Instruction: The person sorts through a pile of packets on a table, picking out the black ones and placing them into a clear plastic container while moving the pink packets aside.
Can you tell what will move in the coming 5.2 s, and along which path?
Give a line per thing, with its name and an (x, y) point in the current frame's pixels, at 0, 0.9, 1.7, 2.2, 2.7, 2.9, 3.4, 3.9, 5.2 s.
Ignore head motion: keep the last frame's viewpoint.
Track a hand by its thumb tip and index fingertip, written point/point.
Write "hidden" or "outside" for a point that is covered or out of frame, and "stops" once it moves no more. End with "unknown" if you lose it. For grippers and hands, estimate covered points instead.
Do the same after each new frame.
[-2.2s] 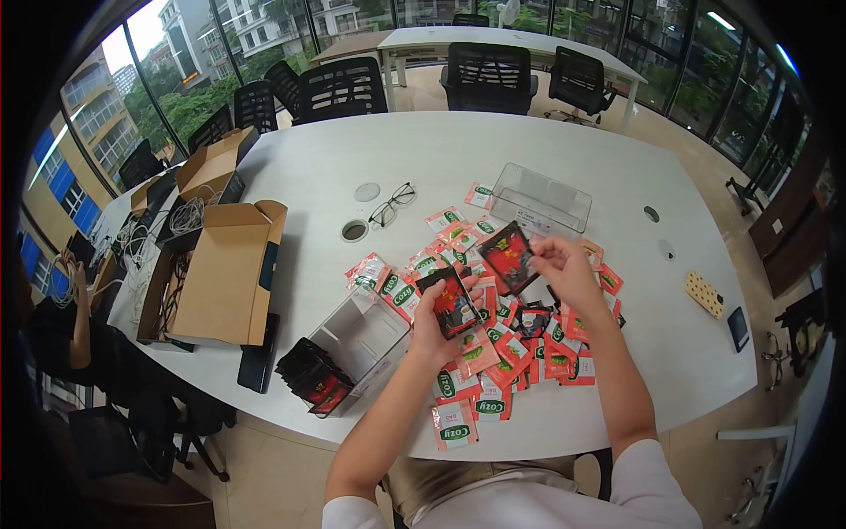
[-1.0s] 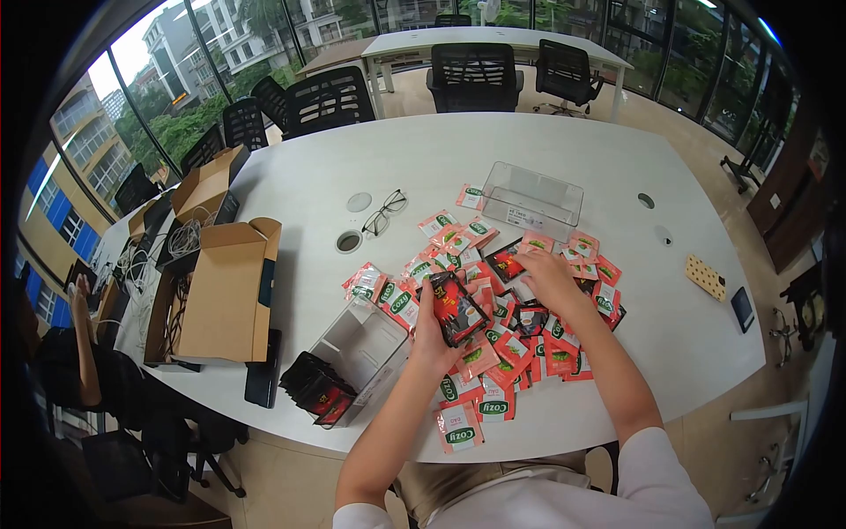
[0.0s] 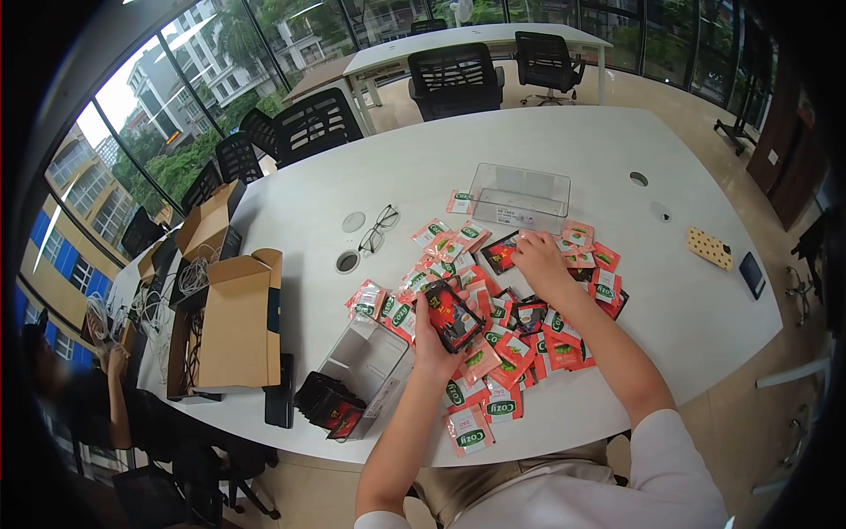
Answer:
stack of black packets: (449, 316) (454, 321) (464, 327) (465, 328) (473, 299) (465, 296) (436, 285) (443, 286) (453, 281)
black and red packet: (504, 254) (449, 297) (435, 297) stops
left hand: (419, 293)/(453, 280) (421, 298)/(468, 294) (466, 320)/(477, 312) (478, 317)/(475, 304) (483, 322)/(480, 289) (474, 316)/(465, 285) (445, 304)/(436, 282) (449, 302)/(443, 280) (463, 298)/(457, 280)
right hand: (521, 263)/(521, 260) (458, 329)/(464, 322) (479, 366)/(445, 298) (476, 362)/(443, 299) (480, 319)/(459, 269) (474, 329)/(457, 261) (459, 300)/(434, 259) (461, 292)/(453, 265) (339, 403)/(328, 400)

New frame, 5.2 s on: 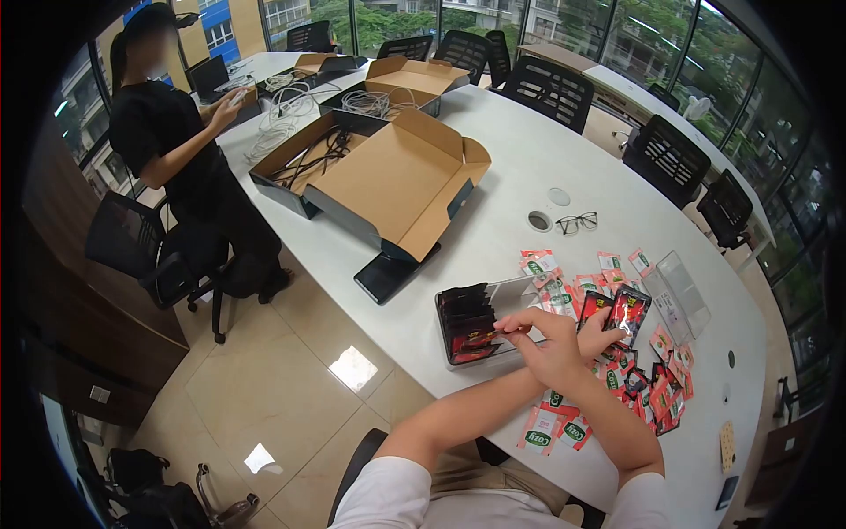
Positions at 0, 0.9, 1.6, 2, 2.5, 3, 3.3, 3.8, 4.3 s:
stack of black packets: (627, 315) (624, 310) (618, 297) (612, 315) (612, 320) (607, 306) (615, 323) (607, 317) (607, 317)
black and red packet: hidden hidden (648, 380) (644, 380) (679, 340) (632, 321) (625, 331) (615, 317) (615, 318)
left hand: (627, 333)/(625, 317) (619, 329)/(622, 311) (617, 312)/(616, 299) (614, 331)/(609, 318) (614, 335)/(620, 322) (615, 321)/(615, 317) (623, 329)/(625, 327) (611, 319)/(618, 319) (612, 318)/(618, 319)
right hand: (509, 334)/(507, 324) (501, 345)/(492, 337) (677, 344)/(674, 333) (633, 382)/(643, 361) (681, 341)/(685, 340) (614, 355)/(612, 355) (610, 366)/(620, 367) (655, 364)/(667, 355) (668, 366)/(669, 359)

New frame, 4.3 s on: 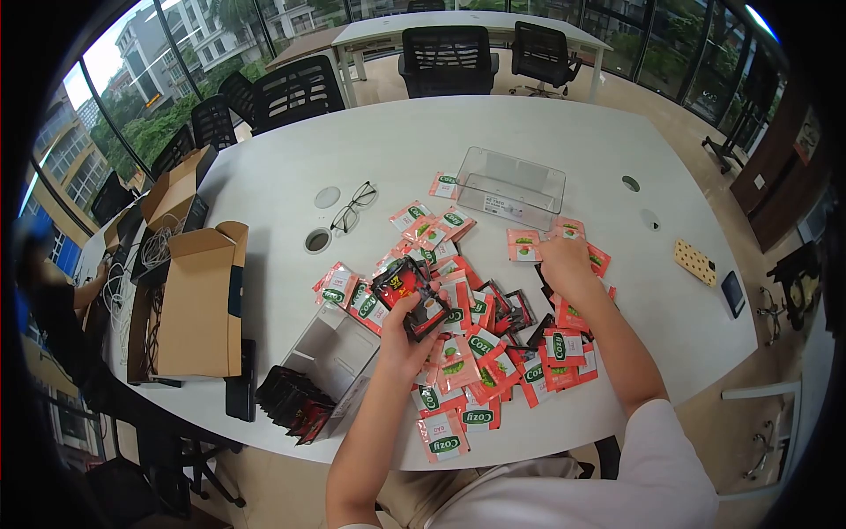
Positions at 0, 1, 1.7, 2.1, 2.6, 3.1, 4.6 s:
stack of black packets: (411, 296) (418, 302) (415, 298) (418, 295) (433, 305) (452, 318) (447, 320)
black and red packet: (546, 278) (418, 301) (414, 299) hidden hidden hidden hidden
black and red packet: (516, 311) hidden (497, 292) (438, 315) (438, 307) hidden hidden
left hand: (414, 294)/(429, 284) (419, 308)/(435, 287) (410, 291)/(429, 282) (430, 300)/(439, 289) (442, 316)/(448, 301) (474, 329)/(467, 301) (462, 351)/(467, 290)
right hand: (548, 262)/(545, 254) (495, 279)/(481, 269) (507, 278)/(500, 264) (460, 318)/(463, 300) (465, 325)/(469, 299) (463, 358)/(434, 291) (459, 370)/(421, 284)

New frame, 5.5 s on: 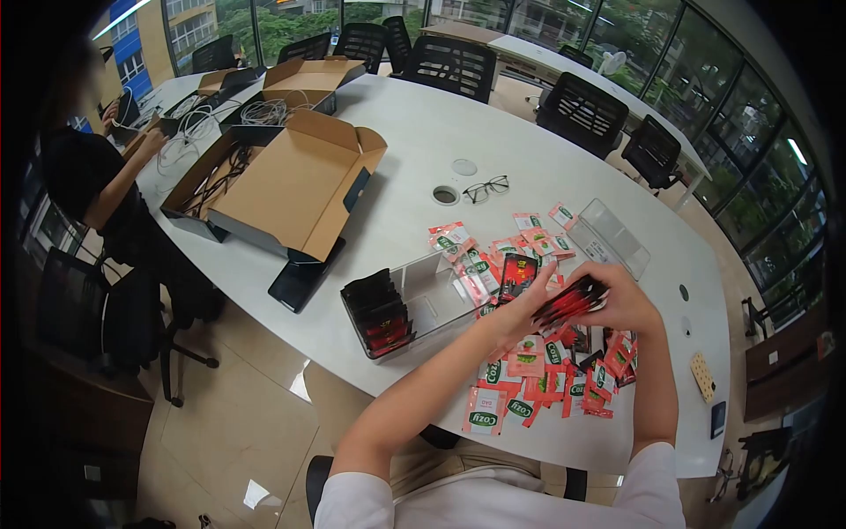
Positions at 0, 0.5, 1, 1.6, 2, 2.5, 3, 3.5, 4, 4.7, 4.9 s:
stack of black packets: (570, 303) (431, 293) (406, 284) stops
black and red packet: hidden hidden hidden hidden hidden hidden (593, 363) (593, 363) (593, 363) (603, 328) (595, 345)
left hand: (549, 293)/(552, 267) (537, 274)/(572, 285) (531, 267)/(573, 281) (542, 274)/(579, 288) (540, 272)/(574, 285) (546, 278)/(576, 293) (541, 288)/(553, 263) (563, 341)/(581, 329) (575, 341)/(580, 329) (579, 340)/(584, 318) (584, 346)/(592, 320)
right hand: (573, 325)/(573, 287) (449, 303)/(430, 277) (423, 293)/(401, 256) (426, 296)/(402, 231) (416, 292)/(410, 244) (430, 293)/(437, 243) (618, 338)/(625, 330) (599, 367)/(601, 354) (600, 363)/(605, 351) (633, 333)/(637, 333) (617, 323)/(620, 326)

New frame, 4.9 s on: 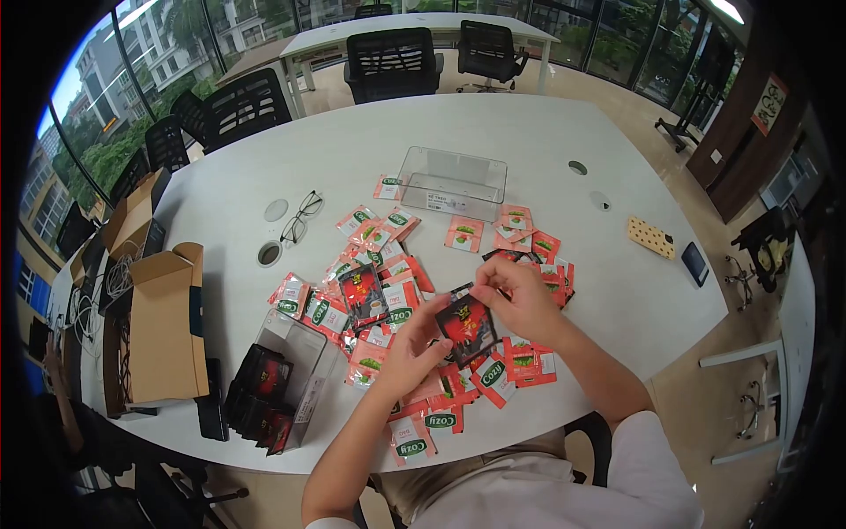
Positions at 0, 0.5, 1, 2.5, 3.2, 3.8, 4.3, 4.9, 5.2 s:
black and red packet: (465, 327) (420, 309) (432, 313) hidden hidden hidden hidden hidden hidden
black and red packet: (461, 307) (461, 308) (466, 300) (402, 324) (403, 321) hidden hidden hidden hidden
black and red packet: (502, 259) (502, 259) (502, 259) (507, 264) (488, 286) (465, 327) (443, 341) (423, 328) (412, 323)
small stack of black packets: hidden hidden hidden (405, 322) (404, 319) (439, 320) (444, 343) (424, 328) (414, 323)
left hand: (452, 336)/(448, 300) (399, 308)/(420, 298) (375, 304)/(420, 283) (373, 296)/(417, 292) (375, 295)/(417, 289) (474, 356)/(433, 288) (459, 350)/(448, 319) (423, 325)/(443, 305) (406, 319)/(428, 299)
right hand: (471, 293)/(481, 290) (484, 319)/(473, 293) (487, 316)/(475, 300) (493, 297)/(509, 265) (503, 288)/(497, 270) (471, 321)/(471, 313) (441, 390)/(443, 318) (478, 322)/(489, 272) (470, 338)/(460, 312)

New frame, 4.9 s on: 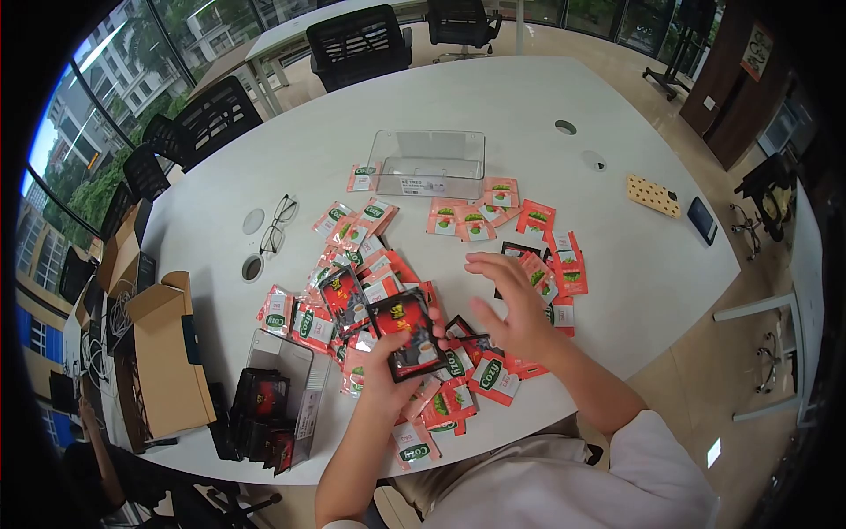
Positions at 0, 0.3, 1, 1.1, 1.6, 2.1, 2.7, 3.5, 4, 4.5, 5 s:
black and red packet: (460, 329) (456, 327) (417, 325) (411, 328) hidden hidden hidden hidden hidden hidden hidden
small stack of black packets: (406, 335) (395, 330) (414, 325) (413, 327) (408, 329) (402, 317) (399, 300) (272, 400) (271, 403) (280, 404) (280, 404)
left hand: (403, 333)/(425, 306) (385, 328)/(407, 302) (416, 323)/(415, 305) (417, 322)/(419, 303) (413, 327)/(411, 302) (415, 333)/(409, 295) (405, 335)/(340, 277) (418, 333)/(344, 281) (428, 325)/(376, 275) (425, 337)/(407, 296) (420, 347)/(427, 335)
right hand: (464, 321)/(469, 264) (462, 334)/(447, 308) (447, 328)/(448, 316) (439, 342)/(444, 328) (425, 380)/(381, 323) (411, 352)/(350, 306) (403, 333)/(356, 276) (281, 408)/(254, 405) (285, 404)/(243, 404) (293, 396)/(274, 392) (344, 321)/(314, 283)

